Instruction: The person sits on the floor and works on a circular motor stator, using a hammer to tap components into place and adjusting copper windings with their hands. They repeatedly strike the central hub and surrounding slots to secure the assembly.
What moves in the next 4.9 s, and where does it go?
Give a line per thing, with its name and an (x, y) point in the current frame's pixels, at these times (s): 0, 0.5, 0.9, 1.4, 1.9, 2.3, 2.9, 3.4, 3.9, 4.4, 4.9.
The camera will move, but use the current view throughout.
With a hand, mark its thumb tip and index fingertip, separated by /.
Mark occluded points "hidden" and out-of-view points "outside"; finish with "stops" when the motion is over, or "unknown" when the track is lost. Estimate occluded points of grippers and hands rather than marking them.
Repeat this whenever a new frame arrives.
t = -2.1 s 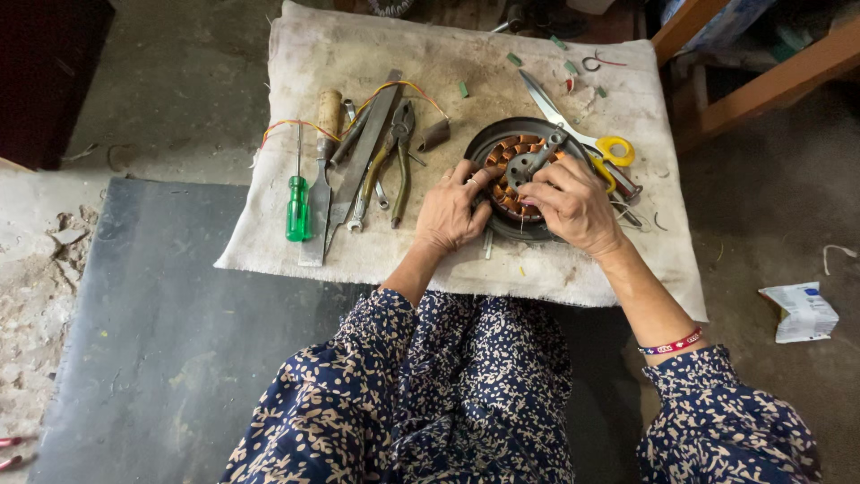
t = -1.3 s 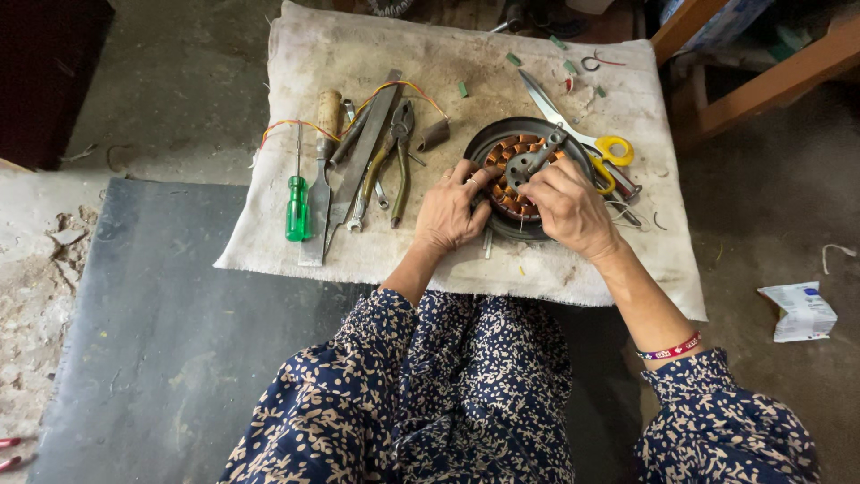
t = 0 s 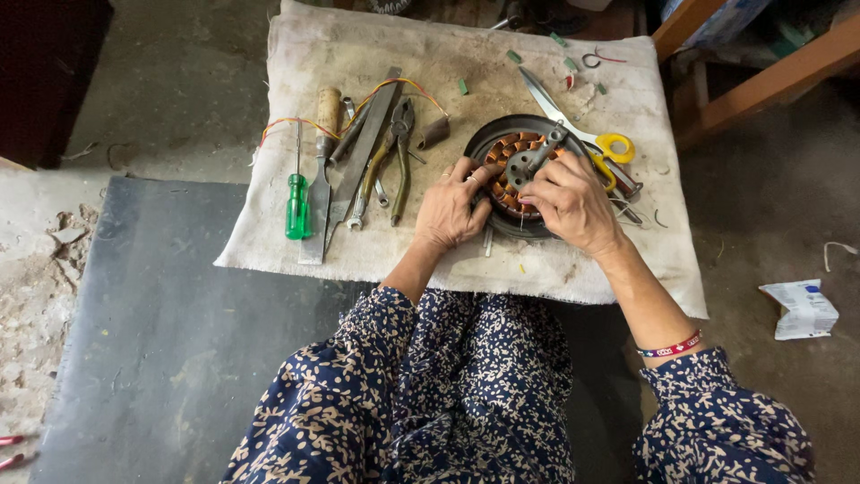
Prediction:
right hand: (524, 199)/(526, 194) (529, 189)/(537, 193) (530, 183)/(538, 196) (533, 199)/(524, 185) (527, 195)/(531, 187) (531, 189)/(540, 195) (542, 182)/(543, 175) (528, 203)/(533, 174) (532, 200)/(529, 188) (537, 195)/(527, 189) (527, 195)/(525, 190)

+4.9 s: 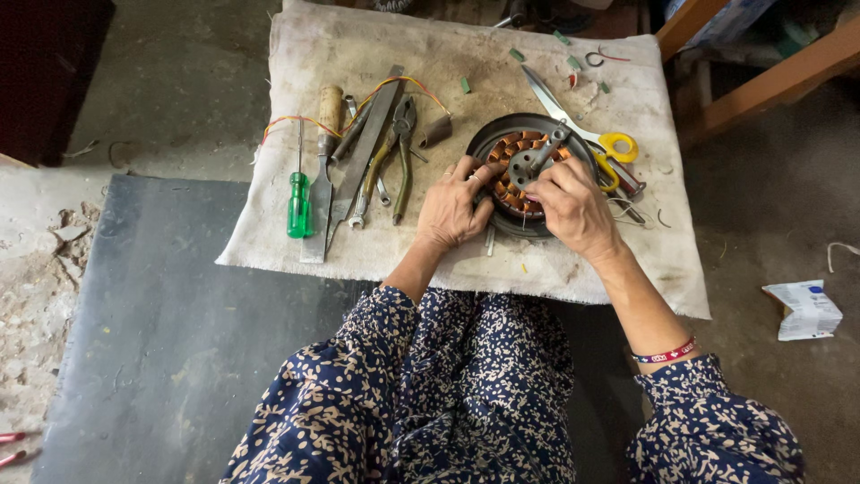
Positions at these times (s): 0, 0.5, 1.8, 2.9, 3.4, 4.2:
round motor stator with copper windings: (527, 171) (526, 172) (525, 170) (528, 170) (533, 169) (542, 163)
left hand: (488, 199)/(501, 166) (488, 201)/(499, 166) (488, 199)/(501, 164) (487, 200)/(500, 167) (486, 195)/(497, 159) (520, 190)/(527, 214)
right hand: (529, 193)/(527, 188) (530, 198)/(537, 197) (539, 193)/(530, 190) (531, 190)/(545, 194) (529, 189)/(539, 193) (532, 203)/(540, 206)

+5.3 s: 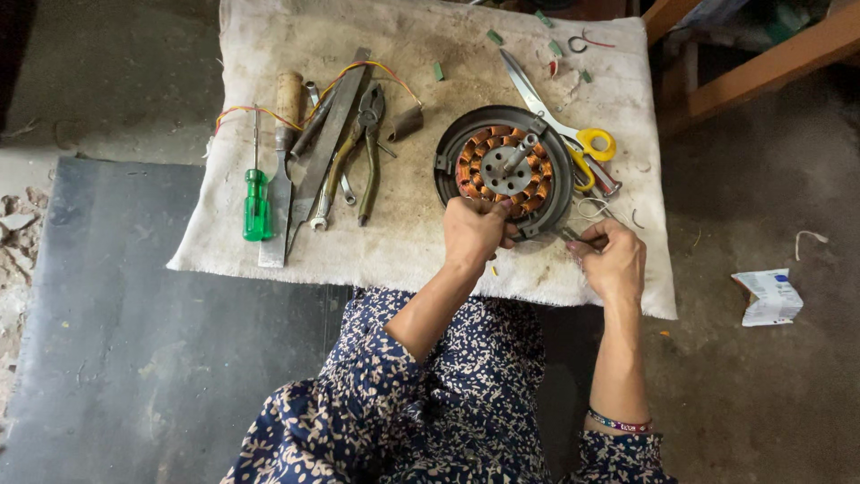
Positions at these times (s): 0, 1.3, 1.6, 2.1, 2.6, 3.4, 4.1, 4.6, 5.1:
razor blade: (572, 238) (502, 207) (499, 214) (502, 209) (509, 207) (501, 202) (497, 208) (505, 199) (495, 208)
left hand: (506, 202)/(507, 216) (501, 223)/(507, 230) (498, 224)/(506, 227) (500, 226)/(508, 230) (510, 225)/(509, 229) (510, 230)/(504, 213) (499, 222)/(502, 228) (508, 225)/(502, 231) (498, 219)/(498, 226)
right hand: (573, 246)/(587, 237) (512, 209)/(518, 203) (509, 215)/(515, 210) (512, 210)/(517, 205) (517, 206)/(522, 205) (511, 206)/(515, 198) (509, 213)/(508, 201) (512, 205)/(515, 200) (507, 210)/(509, 203)

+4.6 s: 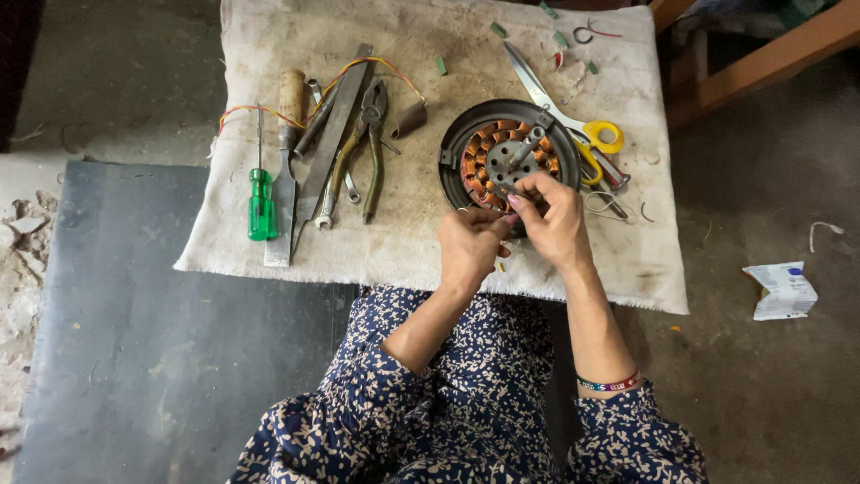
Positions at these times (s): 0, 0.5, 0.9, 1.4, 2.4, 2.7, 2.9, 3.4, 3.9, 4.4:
left hand: (509, 218)/(504, 223) (500, 211)/(500, 218) (492, 216)/(497, 218) (490, 215)/(498, 217) (490, 215)/(498, 215) (502, 221)/(494, 211) (502, 225)/(493, 209) (500, 219)/(493, 203) (498, 215)/(501, 200) (496, 201)/(498, 198)

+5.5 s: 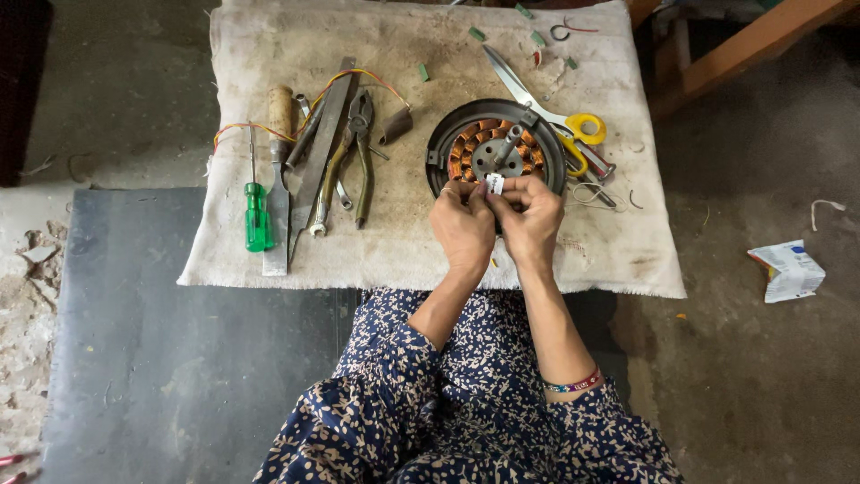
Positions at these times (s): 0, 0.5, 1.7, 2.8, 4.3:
razor blade: (494, 183) (498, 182) (493, 184) (572, 209) (493, 179)
left hand: (479, 186)/(476, 193) (478, 185)/(474, 193) (475, 188)/(474, 192) (429, 168)/(428, 171) (448, 181)/(435, 149)
right hand: (492, 194)/(501, 184) (494, 191)/(504, 183) (493, 194)/(501, 184) (576, 215)/(582, 203) (497, 178)/(502, 177)

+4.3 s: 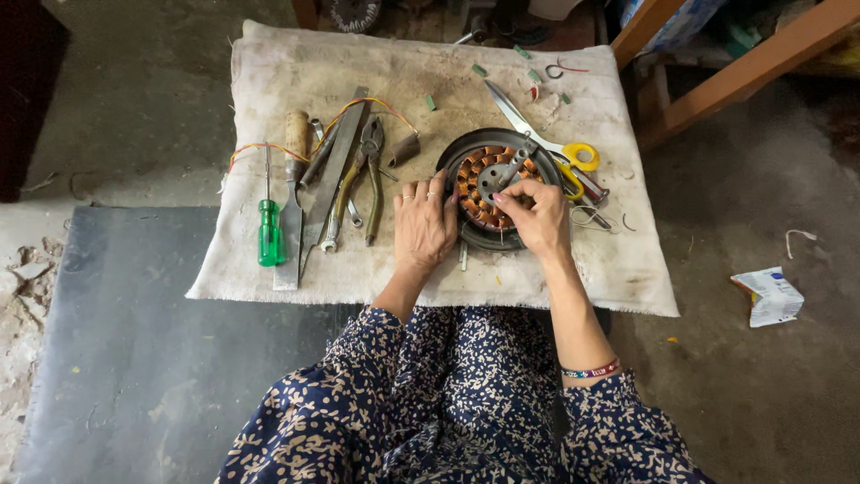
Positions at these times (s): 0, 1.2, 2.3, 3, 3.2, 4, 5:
razor blade: (494, 198) (576, 214) (491, 211) (488, 211) (487, 211) (493, 205) (489, 205)
left hand: (453, 199)/(441, 170) (455, 194)/(441, 169) (461, 201)/(466, 178) stops
right hand: (498, 197)/(502, 196) (573, 220)/(583, 219) (498, 209)/(498, 201) (489, 206)/(487, 197) (491, 207)/(488, 193) (500, 200)/(499, 190) (496, 211)/(495, 209)

